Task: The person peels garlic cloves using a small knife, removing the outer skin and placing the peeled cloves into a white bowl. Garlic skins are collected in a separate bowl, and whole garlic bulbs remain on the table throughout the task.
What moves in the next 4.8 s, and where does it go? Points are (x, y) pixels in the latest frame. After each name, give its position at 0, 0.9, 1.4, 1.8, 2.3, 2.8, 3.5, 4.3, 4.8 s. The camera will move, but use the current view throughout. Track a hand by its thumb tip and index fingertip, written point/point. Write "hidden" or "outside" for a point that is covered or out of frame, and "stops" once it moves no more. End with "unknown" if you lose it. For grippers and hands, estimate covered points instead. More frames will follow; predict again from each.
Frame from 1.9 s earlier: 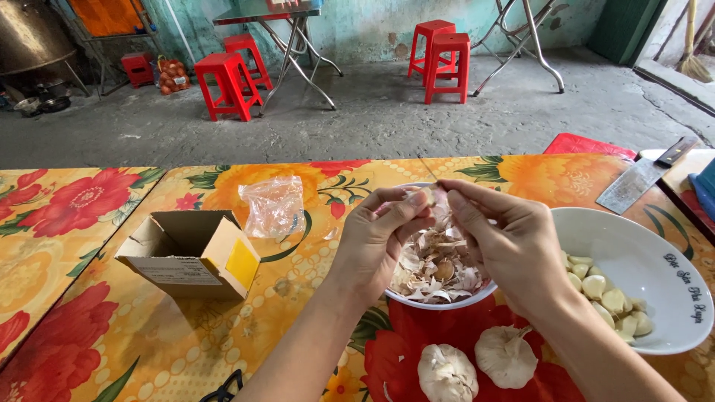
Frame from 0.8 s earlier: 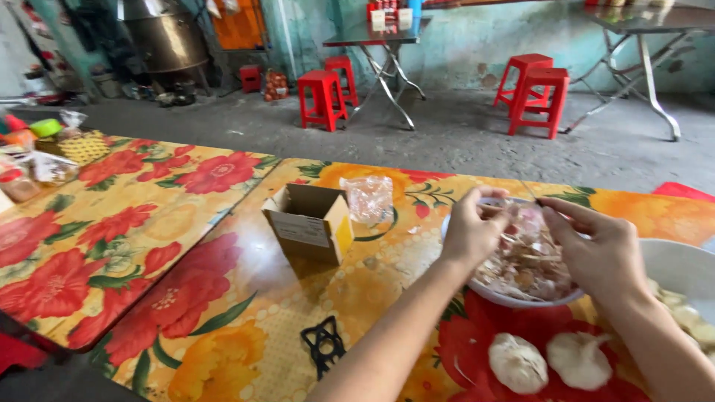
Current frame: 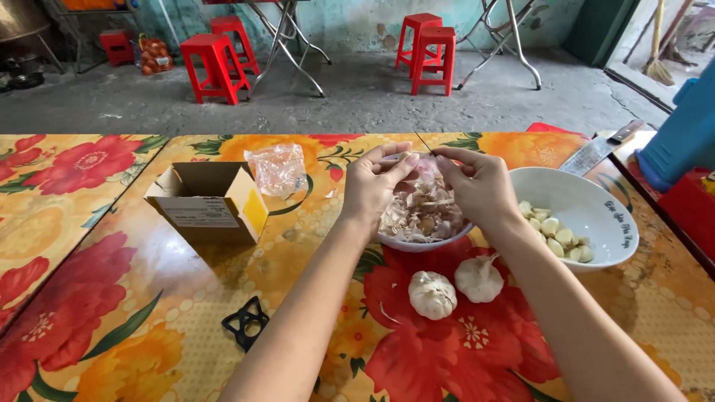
small dark-handled knife: (433, 155) (427, 155) (420, 155) (421, 151) (438, 144) (460, 126) (455, 162) (539, 128) (512, 138)
left hand: (416, 157)/(409, 146) (403, 144)/(401, 150) (399, 145)/(398, 152) (401, 145)/(400, 152) (410, 147)/(412, 145) (404, 147)/(412, 141) (368, 133)/(373, 134) (465, 179)/(462, 182) (409, 216)/(417, 215)
right hand: (442, 163)/(436, 153) (431, 154)/(420, 143) (428, 162)/(419, 147) (434, 162)/(425, 146) (445, 150)/(438, 134) (470, 135)/(461, 120) (461, 163)/(443, 157) (537, 107)/(524, 115) (506, 121)/(496, 130)

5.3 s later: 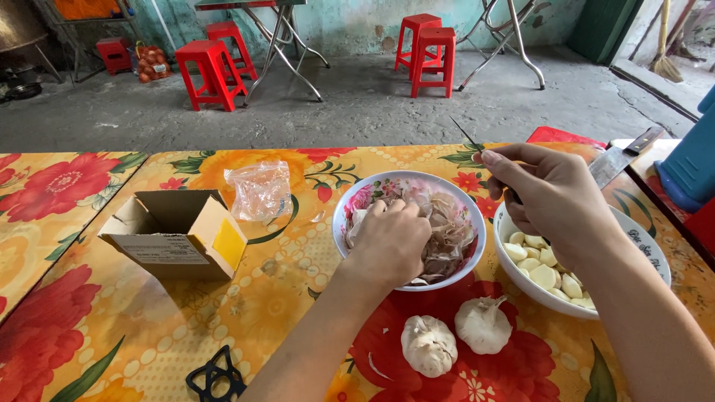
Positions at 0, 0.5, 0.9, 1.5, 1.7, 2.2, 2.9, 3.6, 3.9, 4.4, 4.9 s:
small dark-handled knife: (494, 165) (528, 160) (457, 187) (461, 189) (453, 185) (466, 187) (448, 188) (431, 190) (432, 187) (436, 177) (434, 183)
plump garlic clove: hidden (424, 218) (426, 200) (429, 192) (423, 192) (425, 197) (423, 194) (411, 179) (414, 179) (422, 181) (414, 177)
left hand: (414, 249)/(415, 245) (433, 236)/(414, 226) (434, 223)/(425, 204) (426, 193)/(424, 179) (414, 190)/(411, 181) (424, 202)/(410, 173) (411, 184)/(415, 183) (393, 177)/(401, 170) (399, 176)/(405, 169) (407, 178)/(411, 170) (400, 172)/(403, 168)
right hand: (488, 155)/(479, 167) (519, 141)/(500, 150) (445, 186)/(443, 194) (431, 204)/(433, 183) (428, 209)/(432, 189) (436, 195)/(439, 182) (434, 204)/(431, 187) (437, 182)/(420, 182) (439, 183)/(421, 178) (446, 180)/(436, 172) (442, 182)/(422, 172)

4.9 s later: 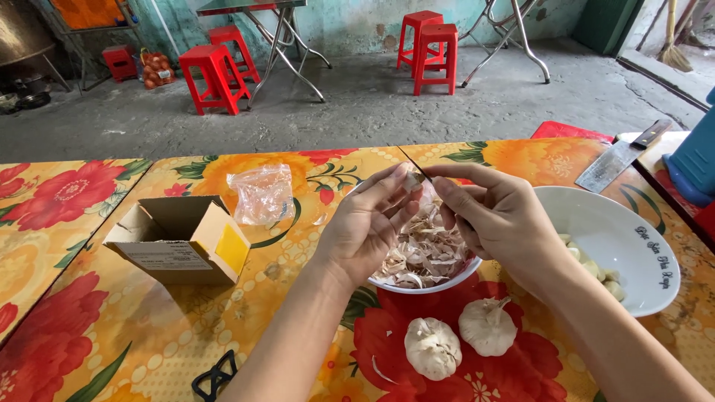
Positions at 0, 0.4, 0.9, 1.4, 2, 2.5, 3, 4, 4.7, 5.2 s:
small dark-handled knife: (433, 184) (440, 187) (433, 181) (454, 187) (463, 209) (426, 195) (430, 194) (450, 185) (431, 191) (445, 192)
left hand: (400, 174)/(402, 170) (400, 177)/(406, 171) (403, 179)/(407, 173) (406, 184)/(413, 171) (395, 185)/(402, 168) (400, 190)/(409, 171) (400, 186)/(408, 171) (411, 191)/(419, 173) (401, 188)/(406, 167) (399, 185)/(410, 161)
right hand: (441, 183)/(421, 174) (444, 183)/(426, 172) (439, 186)/(429, 180) (454, 176)/(436, 169) (450, 185)/(436, 175) (435, 194)/(414, 181) (438, 194)/(418, 180) (453, 183)/(437, 172) (438, 192)/(419, 183) (450, 187)/(433, 185)

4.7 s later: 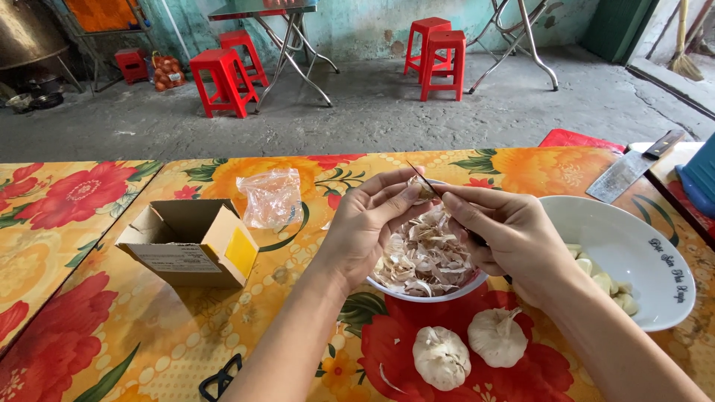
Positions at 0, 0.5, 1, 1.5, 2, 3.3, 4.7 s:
small dark-handled knife: (442, 199) (457, 200) (455, 198) (492, 199) (445, 204) (469, 200) (434, 196)
plump garlic clove: (421, 189) (423, 187) (419, 192) (424, 197) (417, 187) (430, 211) (418, 186)
left hand: (412, 195)/(418, 173) (412, 192)/(423, 168) (421, 193)/(433, 184) (421, 202)/(432, 192) (417, 191)/(414, 173) (427, 213)/(438, 194) (407, 185)/(409, 180)
right hand: (451, 200)/(431, 190) (463, 194)/(445, 192) (455, 198)/(439, 189) (485, 182)/(469, 172) (449, 199)/(441, 177) (467, 191)/(456, 175) (443, 202)/(429, 177)

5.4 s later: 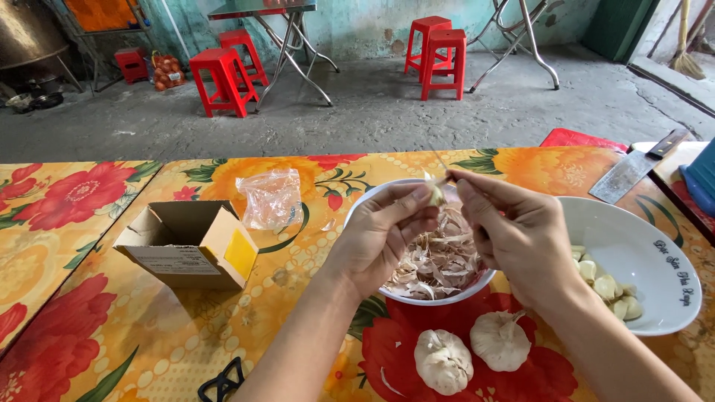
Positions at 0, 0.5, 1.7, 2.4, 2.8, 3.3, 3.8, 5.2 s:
small dark-handled knife: (456, 185) (503, 169) (446, 188) (451, 190) (460, 196) (435, 201) (435, 195) (436, 195)
plump garlic clove: (431, 194) (406, 182) (420, 185) (421, 196) (409, 184) (407, 182) (416, 185) (414, 183)
left hand: (423, 197)/(429, 189) (392, 187)/(398, 170) (405, 174)/(415, 177) (411, 188)/(418, 184) (399, 179)/(408, 174) (398, 175)/(405, 176) (407, 179)/(416, 182) (403, 177)/(411, 175)
right hand: (465, 191)/(452, 172) (506, 164)/(489, 152) (454, 195)/(441, 182) (455, 203)/(447, 181) (463, 199)/(450, 183) (442, 209)/(433, 171) (443, 207)/(430, 186) (445, 205)/(428, 184)

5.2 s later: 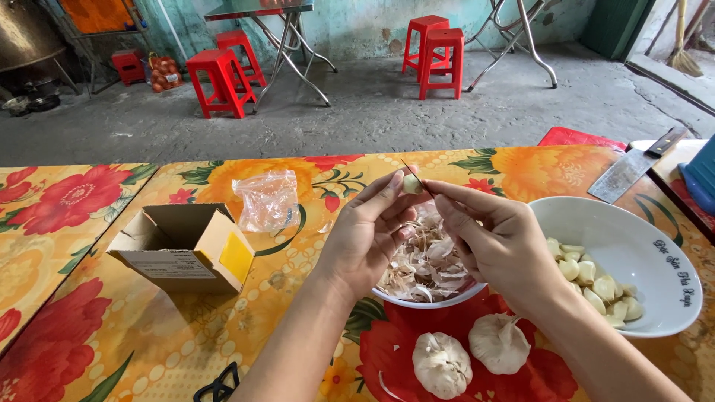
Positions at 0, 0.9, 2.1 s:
small dark-handled knife: (433, 197) (453, 210) (453, 193)
plump garlic clove: (411, 184) (382, 182) (431, 190)
left hand: (400, 179)/(408, 176) (371, 181)/(389, 170) (436, 201)/(428, 182)
right hand: (443, 206)/(425, 185) (450, 204)/(439, 222) (457, 191)/(447, 198)

